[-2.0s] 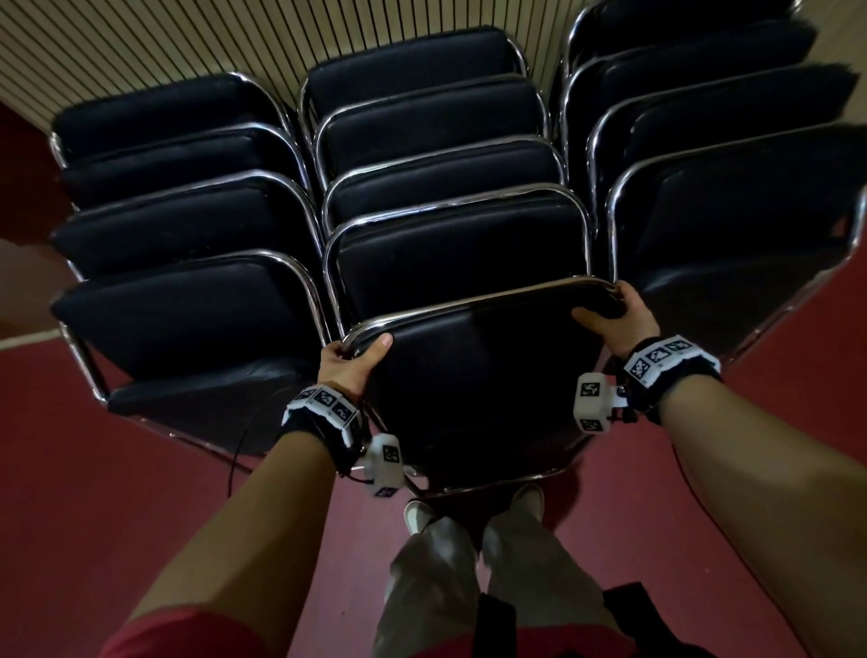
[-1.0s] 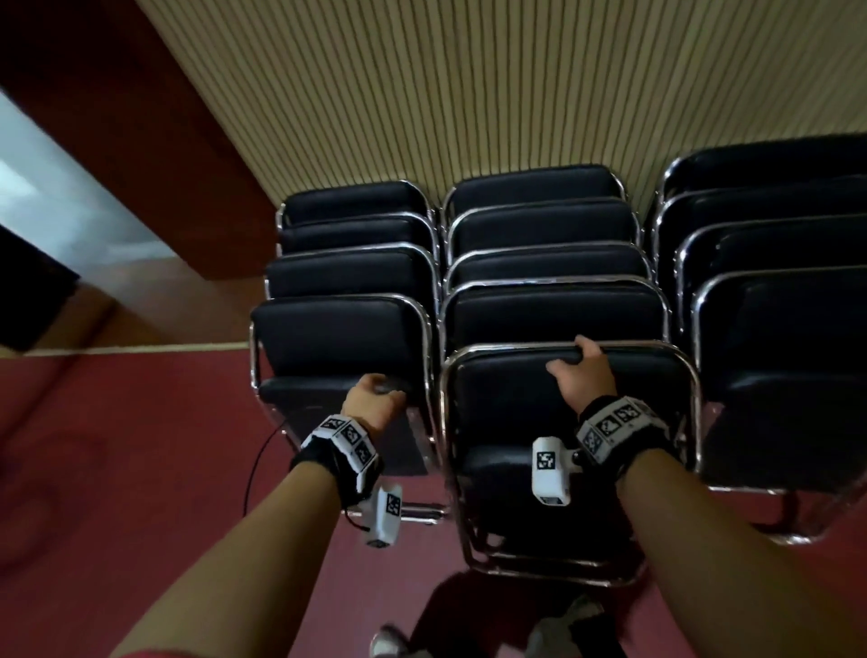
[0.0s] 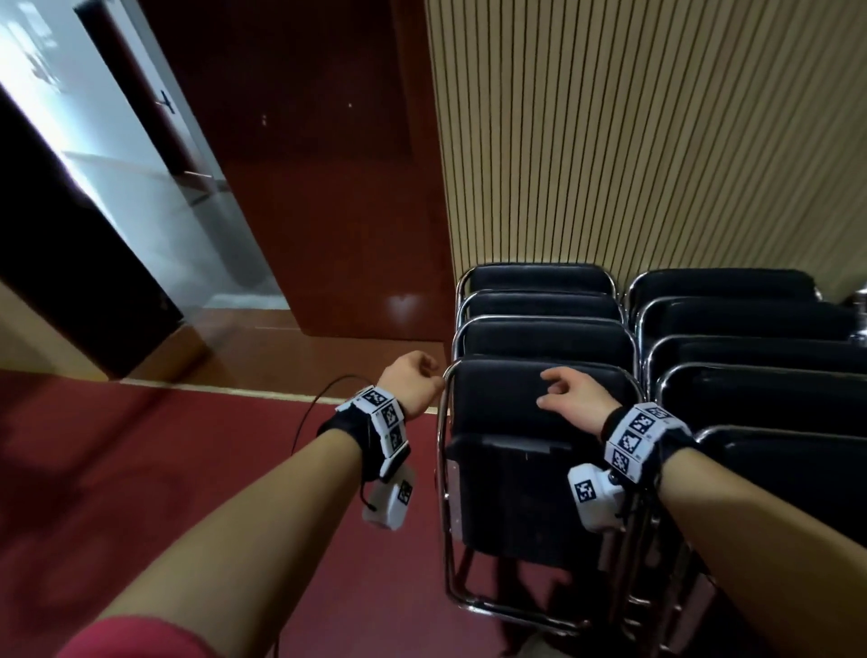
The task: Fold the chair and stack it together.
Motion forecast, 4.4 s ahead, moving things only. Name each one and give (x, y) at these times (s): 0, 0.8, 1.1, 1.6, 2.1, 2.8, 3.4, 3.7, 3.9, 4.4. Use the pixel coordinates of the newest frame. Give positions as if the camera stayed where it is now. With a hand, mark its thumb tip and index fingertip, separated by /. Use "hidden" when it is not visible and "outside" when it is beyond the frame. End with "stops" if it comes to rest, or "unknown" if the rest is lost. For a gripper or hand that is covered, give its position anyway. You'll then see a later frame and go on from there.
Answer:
left hand: (441, 382)/(437, 371) (488, 299)/(488, 302) (490, 288)/(490, 284) (492, 297)/(489, 289) (501, 307)/(493, 291) (487, 307)/(495, 298) (478, 305)/(487, 296) (481, 307)/(486, 295) (495, 297)/(493, 283) (504, 332)/(504, 319)
right hand: (537, 405)/(541, 381) (551, 337)/(560, 327) (547, 325)/(558, 317) (549, 300)/(558, 288) (533, 297)/(539, 288) (527, 307)/(534, 296) (521, 304)/(527, 293) (521, 303)/(529, 288) (536, 294)/(541, 285) (547, 338)/(559, 313)

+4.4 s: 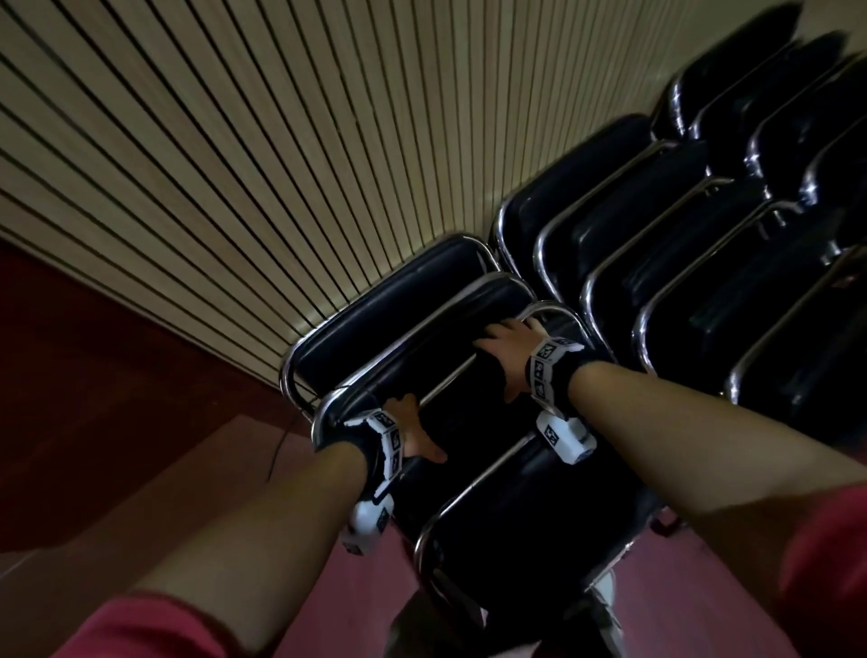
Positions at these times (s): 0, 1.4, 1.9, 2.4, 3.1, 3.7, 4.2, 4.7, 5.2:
black folding chair with chrome frame: (535, 529) (551, 520) (555, 523) (532, 524) (534, 514) (530, 507) (520, 496) (536, 512) (542, 506)
left hand: (454, 456)/(409, 408) (517, 502)/(460, 468) (491, 543)/(438, 497) (467, 555)/(416, 513) (471, 550)/(420, 511) (509, 501)/(483, 434) (495, 488)/(471, 428) (501, 489)/(479, 442) (672, 446)/(642, 393)
right hand: (504, 405)/(474, 346) (580, 468)/(552, 407) (568, 466)/(530, 413) (551, 473)/(511, 428) (584, 453)/(541, 394) (569, 461)/(572, 447) (573, 487)/(542, 462) (621, 478)/(591, 436) (850, 455)/(812, 389)

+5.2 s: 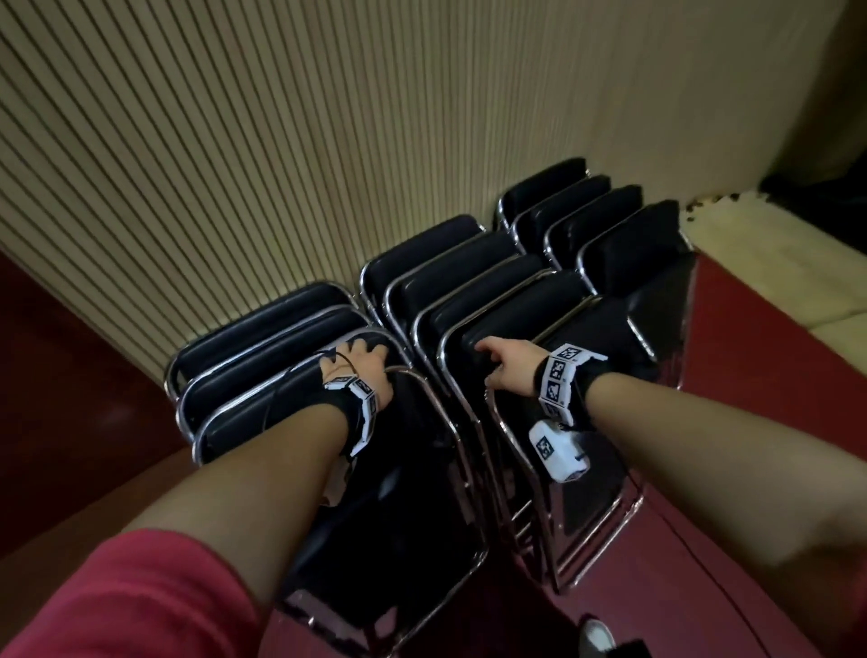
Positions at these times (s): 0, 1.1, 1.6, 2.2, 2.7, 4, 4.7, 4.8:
left hand: (385, 384)/(378, 355) (491, 295)/(477, 285) (476, 287)/(460, 282) (429, 284)/(397, 274) (424, 298)/(389, 279) (430, 276)/(410, 264) (467, 320)/(441, 307) (465, 318)/(443, 306)
right hand: (481, 383)/(472, 349) (586, 261)/(572, 241) (547, 248)/(527, 234) (472, 255)/(458, 240) (457, 276)/(435, 255) (482, 259)/(474, 252) (516, 283)/(493, 271) (516, 281)/(493, 270)

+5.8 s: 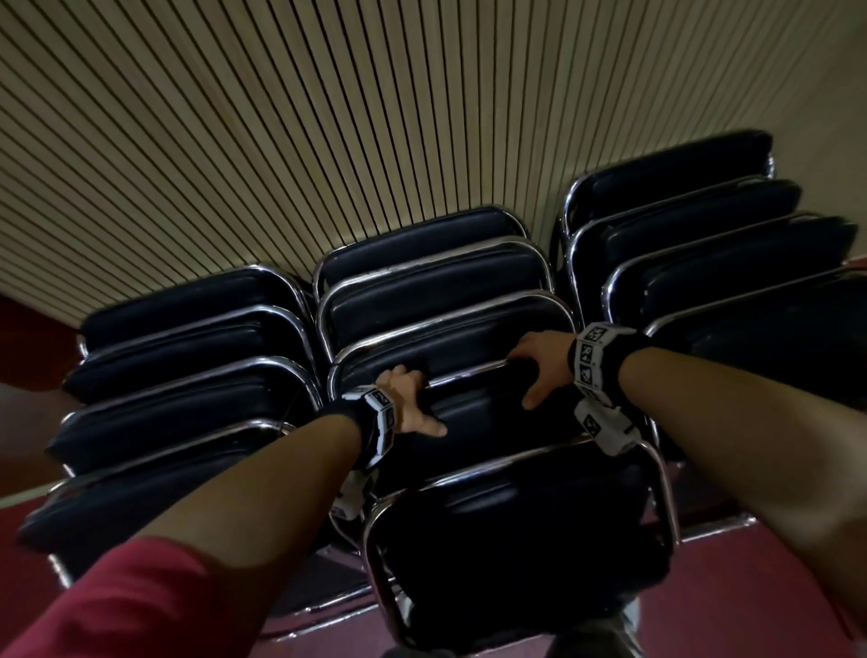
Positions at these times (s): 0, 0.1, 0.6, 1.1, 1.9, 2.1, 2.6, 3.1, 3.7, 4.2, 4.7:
black folding chair with chrome frame: (526, 556) (526, 556) (526, 556) (526, 556) (527, 555) (529, 565) (520, 555) (523, 558) (534, 575) (494, 523) (494, 523)
left hand: (445, 426)/(420, 382) (436, 443)/(418, 387) (420, 455)/(414, 406) (417, 455)/(404, 401) (461, 545)/(436, 470) (456, 549)/(433, 487) (446, 542)/(426, 490) (447, 535)/(424, 478) (450, 521)/(420, 489) (677, 444)/(647, 408) outside
right hand: (519, 403)/(511, 356) (528, 411)/(508, 355) (535, 412)/(513, 368) (528, 408)/(504, 363) (568, 504)/(524, 433) (567, 504)/(534, 457) (559, 502)/(532, 470) (550, 503)/(525, 456) (563, 483)/(543, 426) (859, 435)/(827, 369) outside

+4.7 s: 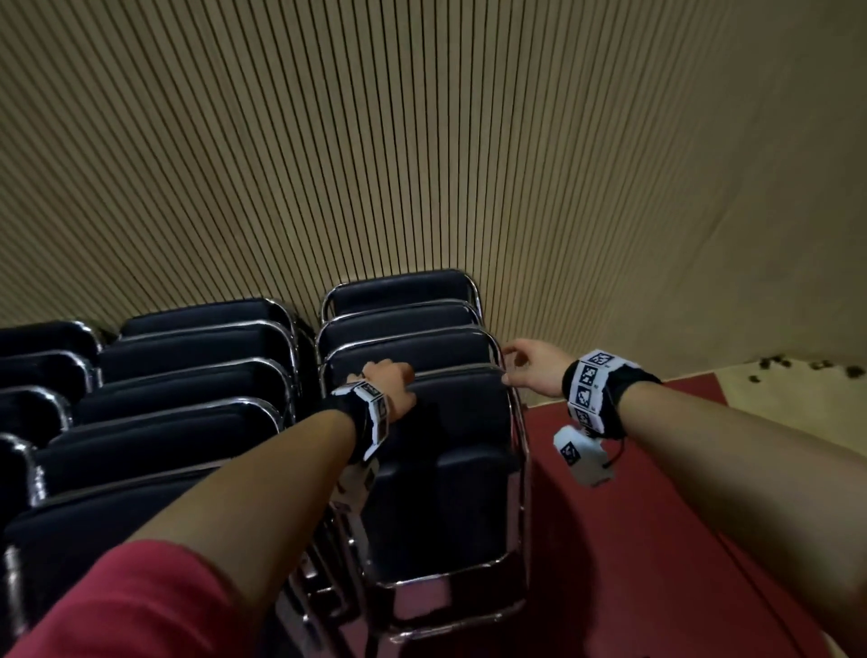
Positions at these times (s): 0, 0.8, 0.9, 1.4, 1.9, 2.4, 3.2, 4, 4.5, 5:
left hand: (410, 398)/(405, 384) (386, 329)/(381, 330) (382, 325)/(379, 322) (388, 317)/(379, 308) (383, 325)/(378, 309) (381, 330)/(375, 308) (392, 314)/(390, 306) (415, 343)/(394, 334) (398, 357)/(390, 334) (398, 362)/(391, 341)
right hand: (496, 380)/(499, 351) (468, 313)/(463, 298) (465, 311)/(458, 297) (441, 310)/(433, 293) (444, 312)/(440, 300) (449, 318)/(440, 303) (459, 310)/(444, 296) (442, 327)/(436, 319) (463, 346)/(450, 333) (468, 345)/(438, 329)

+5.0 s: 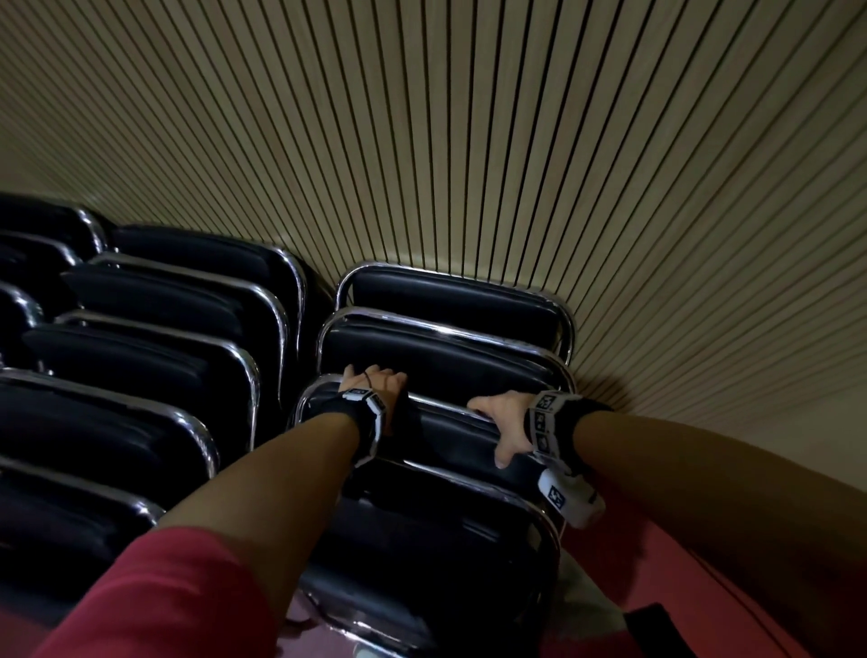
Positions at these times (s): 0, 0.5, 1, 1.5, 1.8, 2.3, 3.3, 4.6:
black folding chair with chrome frame: (427, 563) (427, 563) (427, 563) (414, 559) (414, 567) (431, 535) (437, 511) (437, 511)
left hand: (389, 435)/(399, 390) (394, 415)/(403, 379) (369, 509)/(383, 442) (347, 505)/(366, 440) (351, 516)/(357, 463) (359, 512)/(369, 448) outside/(241, 574) unknown
right hand: (500, 464)/(474, 399) (502, 458)/(476, 396) (442, 496)/(461, 448) (449, 551)/(466, 468) (449, 563)/(464, 499) (466, 546)/(480, 478) outside/(470, 609) unknown

